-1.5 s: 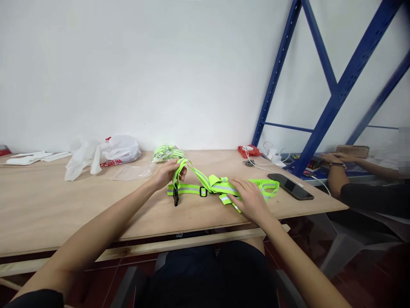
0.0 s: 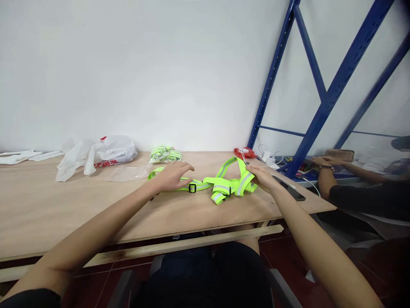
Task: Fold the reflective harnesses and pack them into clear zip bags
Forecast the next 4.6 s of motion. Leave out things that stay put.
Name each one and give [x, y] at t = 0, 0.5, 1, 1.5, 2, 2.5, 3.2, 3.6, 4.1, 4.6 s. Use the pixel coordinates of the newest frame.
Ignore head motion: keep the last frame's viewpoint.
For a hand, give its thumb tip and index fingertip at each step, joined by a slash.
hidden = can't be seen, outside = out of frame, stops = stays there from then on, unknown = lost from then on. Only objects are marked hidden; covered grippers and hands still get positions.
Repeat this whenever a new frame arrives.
neon green reflective harness: [218, 183] [217, 187] [216, 185] [226, 178] [219, 173] [198, 175] [220, 167] [209, 165] [193, 176] [192, 175]
left hand: [192, 179]/[194, 172] [215, 180]/[214, 180] [217, 176]/[220, 171] [200, 148]/[205, 144] [201, 113]/[195, 123] [210, 115]/[207, 120] [186, 100]/[182, 106] [188, 93]/[185, 97] [187, 103]/[189, 110] [182, 103]/[184, 108]
right hand: [244, 166]/[244, 171] [247, 184]/[244, 182] [226, 190]/[226, 186] [260, 161]/[257, 160] [238, 157]/[233, 160] [206, 176]/[216, 170] [243, 146]/[241, 151] [232, 159]/[242, 157] [206, 197]/[208, 197] [212, 203]/[203, 203]

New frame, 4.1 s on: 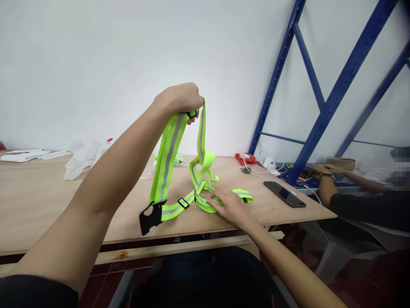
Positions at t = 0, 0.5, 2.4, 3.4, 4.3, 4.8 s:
neon green reflective harness: [197, 178] [196, 178] [201, 148] [191, 188] [189, 194] [193, 192]
right hand: [208, 199]/[211, 200] [214, 206]/[206, 206] [279, 152]/[277, 149] [225, 196]/[221, 195] [205, 183]/[204, 182] [209, 182]/[206, 183]

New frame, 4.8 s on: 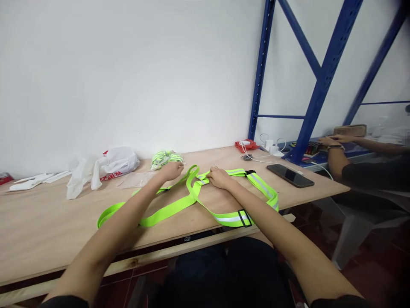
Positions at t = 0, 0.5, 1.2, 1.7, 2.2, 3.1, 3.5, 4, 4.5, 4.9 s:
left hand: [184, 167]/[183, 170] [194, 175]/[190, 175] [192, 182]/[192, 182] [200, 176]/[202, 178] [204, 176]/[206, 180] [206, 184]/[206, 182] [205, 179]/[202, 182] [205, 181]/[210, 178] [208, 180]/[209, 167] [208, 179]/[209, 171]
right hand: [209, 177]/[207, 178] [214, 176]/[209, 176] [214, 175]/[215, 174] [215, 177]/[216, 174] [214, 178]/[216, 174] [214, 177]/[216, 174] [213, 176]/[216, 174] [215, 175]/[218, 173] [213, 173]/[216, 174] [212, 176]/[214, 175]

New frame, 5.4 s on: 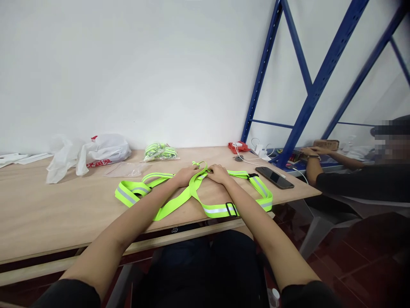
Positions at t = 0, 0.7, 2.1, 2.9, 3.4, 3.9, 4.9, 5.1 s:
left hand: [200, 178]/[206, 171] [203, 180]/[201, 180] [190, 177]/[191, 178] [188, 178]/[193, 175] [186, 176]/[190, 176] [190, 166]/[195, 166] [189, 150]/[188, 155] [192, 154]/[189, 154]

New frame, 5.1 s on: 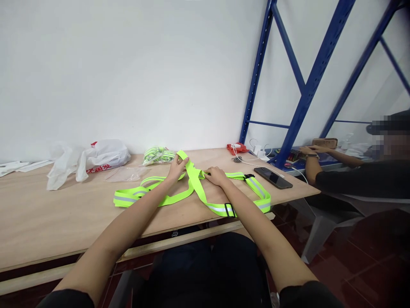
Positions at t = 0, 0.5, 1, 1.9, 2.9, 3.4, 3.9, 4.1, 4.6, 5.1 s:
neon green reflective harness: [193, 180] [193, 190] [195, 192] [196, 192] [197, 191] [184, 197] [185, 197] [182, 198] [180, 201] [203, 212]
left hand: [189, 157]/[187, 157] [193, 184]/[193, 178] [188, 195]/[191, 189] [116, 204]/[118, 200] [141, 200]/[144, 191] unknown
right hand: [202, 175]/[204, 173] [204, 173]/[204, 172] [207, 171]/[207, 167] [262, 189]/[260, 184] [250, 195]/[240, 191] [248, 178]/[247, 179] [252, 175]/[253, 176] [253, 176]/[252, 175] [257, 177]/[255, 178] [257, 179]/[251, 174]

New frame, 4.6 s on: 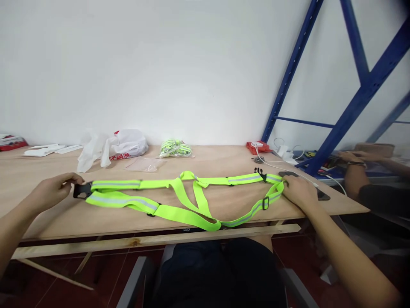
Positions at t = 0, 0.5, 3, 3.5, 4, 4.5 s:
neon green reflective harness: [195, 198] [217, 211] [210, 139] [211, 163] [221, 158] [230, 168]
left hand: [83, 181]/[84, 184] [153, 229]/[169, 219] [120, 54]/[120, 55] [181, 67]/[188, 65] [224, 79]/[230, 81] [236, 109]/[240, 104]
right hand: [284, 183]/[281, 184] [285, 185]/[276, 178] [333, 89]/[323, 104] [263, 123]/[260, 129] [238, 151]/[237, 151] [236, 124]/[236, 122]

